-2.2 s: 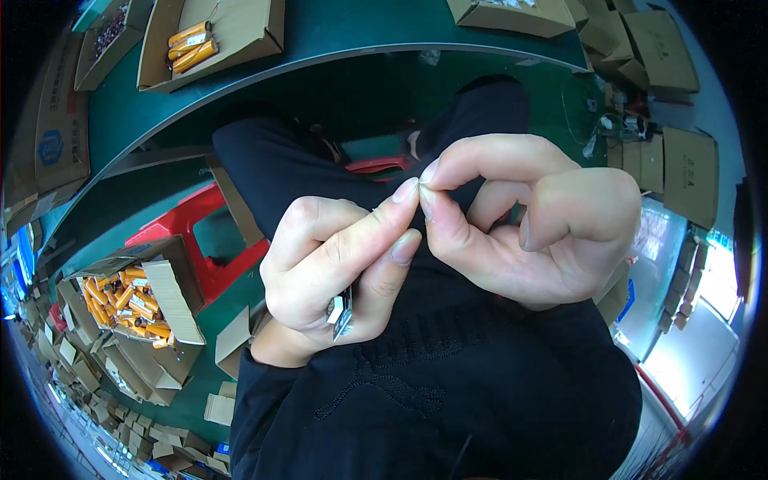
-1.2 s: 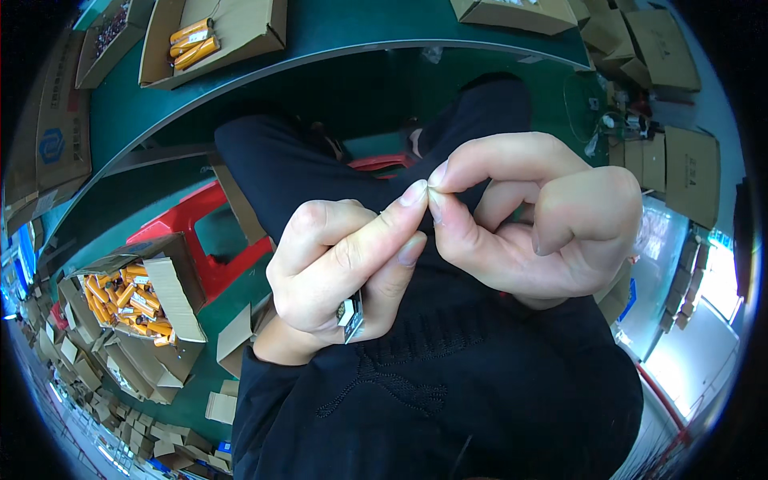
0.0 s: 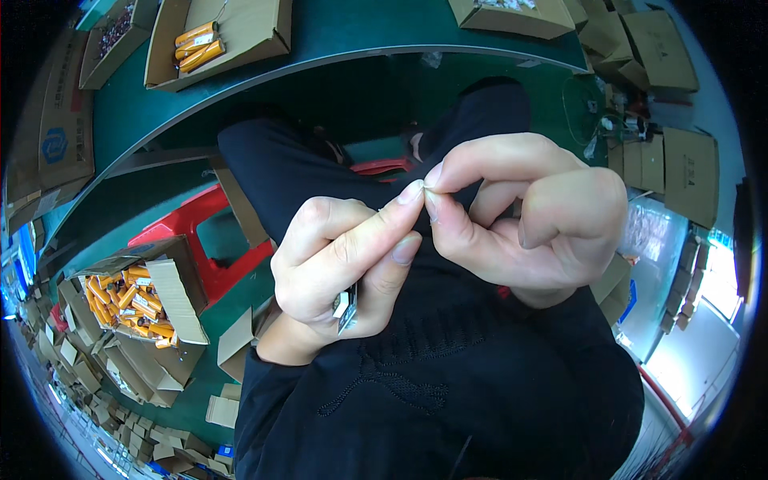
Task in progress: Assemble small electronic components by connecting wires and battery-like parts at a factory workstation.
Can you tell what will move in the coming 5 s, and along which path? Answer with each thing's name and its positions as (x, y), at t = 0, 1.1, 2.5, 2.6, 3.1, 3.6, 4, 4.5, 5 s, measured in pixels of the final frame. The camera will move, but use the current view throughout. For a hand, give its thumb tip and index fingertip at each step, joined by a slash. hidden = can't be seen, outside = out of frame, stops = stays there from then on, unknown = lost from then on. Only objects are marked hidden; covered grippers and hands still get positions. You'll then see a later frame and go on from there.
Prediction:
small black circuit board with white connectors: (346, 307) (338, 245) (332, 235) (329, 216) (321, 152) (351, 141) (342, 151) (334, 183) (320, 175)
left hand: (408, 234)/(420, 195) (391, 250)/(434, 197) (397, 219)/(418, 179) (390, 214)/(417, 177) (332, 162)/(368, 157) (390, 167)/(391, 134) (395, 164)/(385, 130) (406, 167)/(392, 138) (394, 180)/(380, 147)
right hand: (437, 210)/(514, 241) (436, 240)/(542, 221) (436, 183)/(511, 167) (436, 177)/(515, 156) (435, 138)/(462, 117) (460, 179)/(509, 109) (480, 285)/(522, 227) (459, 284)/(506, 239) (449, 304)/(505, 240)

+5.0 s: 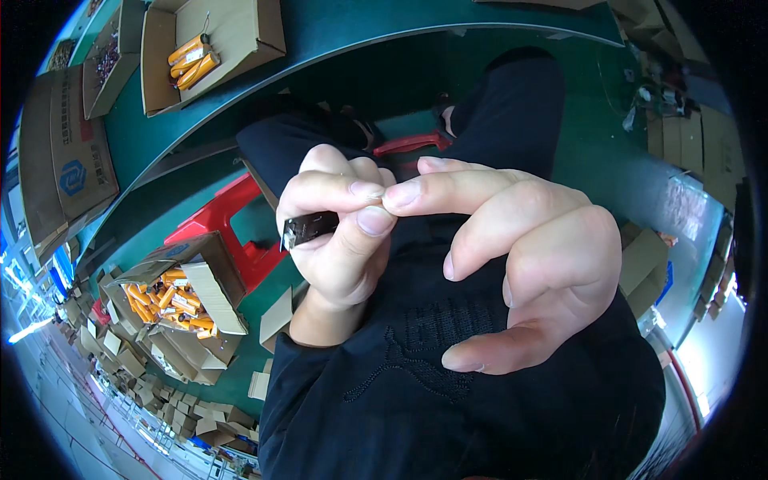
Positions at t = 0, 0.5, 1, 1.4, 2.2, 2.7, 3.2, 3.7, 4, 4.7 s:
small black circuit board with white connectors: (307, 228) (318, 206) (328, 238) (343, 314) (308, 238) (321, 129) (390, 158) (422, 174) (378, 160) (339, 129)
orange cylindrical battery with wire lead: hidden hidden hidden hidden outside outside outside outside outside (427, 68)
left hand: (390, 220)/(367, 190) (367, 222)/(357, 187) (359, 278)/(359, 239) (363, 349)/(372, 323) (331, 242)/(346, 237) (337, 117)/(351, 109) (383, 151)/(387, 127) (415, 167)/(424, 147) (410, 156)/(405, 131) (404, 107)/(380, 77)
right hand: (441, 354)/(500, 305) (401, 356)/(460, 306) (464, 358)/(501, 315) (466, 389)/(493, 380) (424, 273)/(398, 155) outside outside outside outside (448, 74)/(425, 50)

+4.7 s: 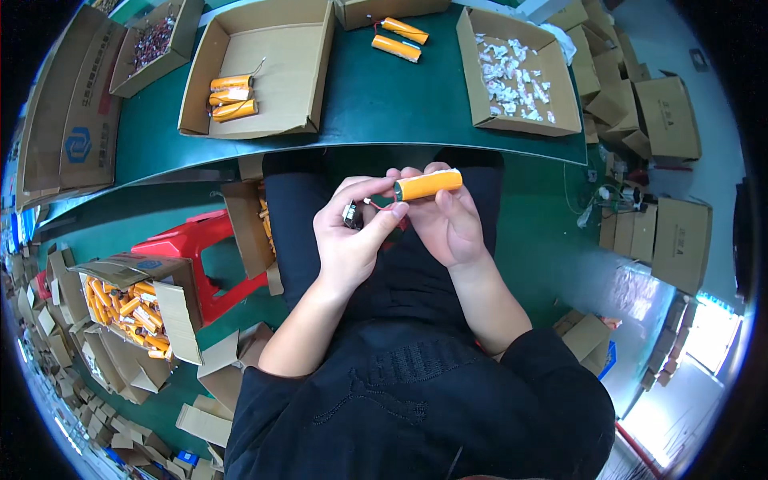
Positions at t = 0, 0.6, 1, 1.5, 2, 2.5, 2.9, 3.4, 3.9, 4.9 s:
small black circuit board with white connectors: (352, 215) (344, 229) (336, 228) (328, 219) (320, 225) (317, 251) (326, 250) (321, 248) (334, 285) (345, 281)
orange cylindrical battery with wire lead: (428, 185) (387, 221) (382, 224) (384, 218) (406, 223) (398, 226) (419, 223) (417, 246) (394, 260) (390, 261)
left hand: (404, 211)/(393, 183) (387, 231)/(384, 219) (368, 226)/(369, 219) (365, 216)/(362, 212) (357, 221)/(352, 220) (354, 232)/(350, 228) (357, 236)/(362, 232) (291, 213)/(341, 194) (332, 242)/(339, 216) (337, 246)/(360, 230)
right hand: (442, 193)/(430, 170) (406, 214)/(394, 181) (374, 242)/(356, 202) (371, 231)/(379, 203) (383, 224)/(384, 204) (379, 217)/(372, 214) (377, 230)/(377, 224) (371, 264)/(367, 256) (366, 274)/(361, 284) (362, 280)/(359, 287)

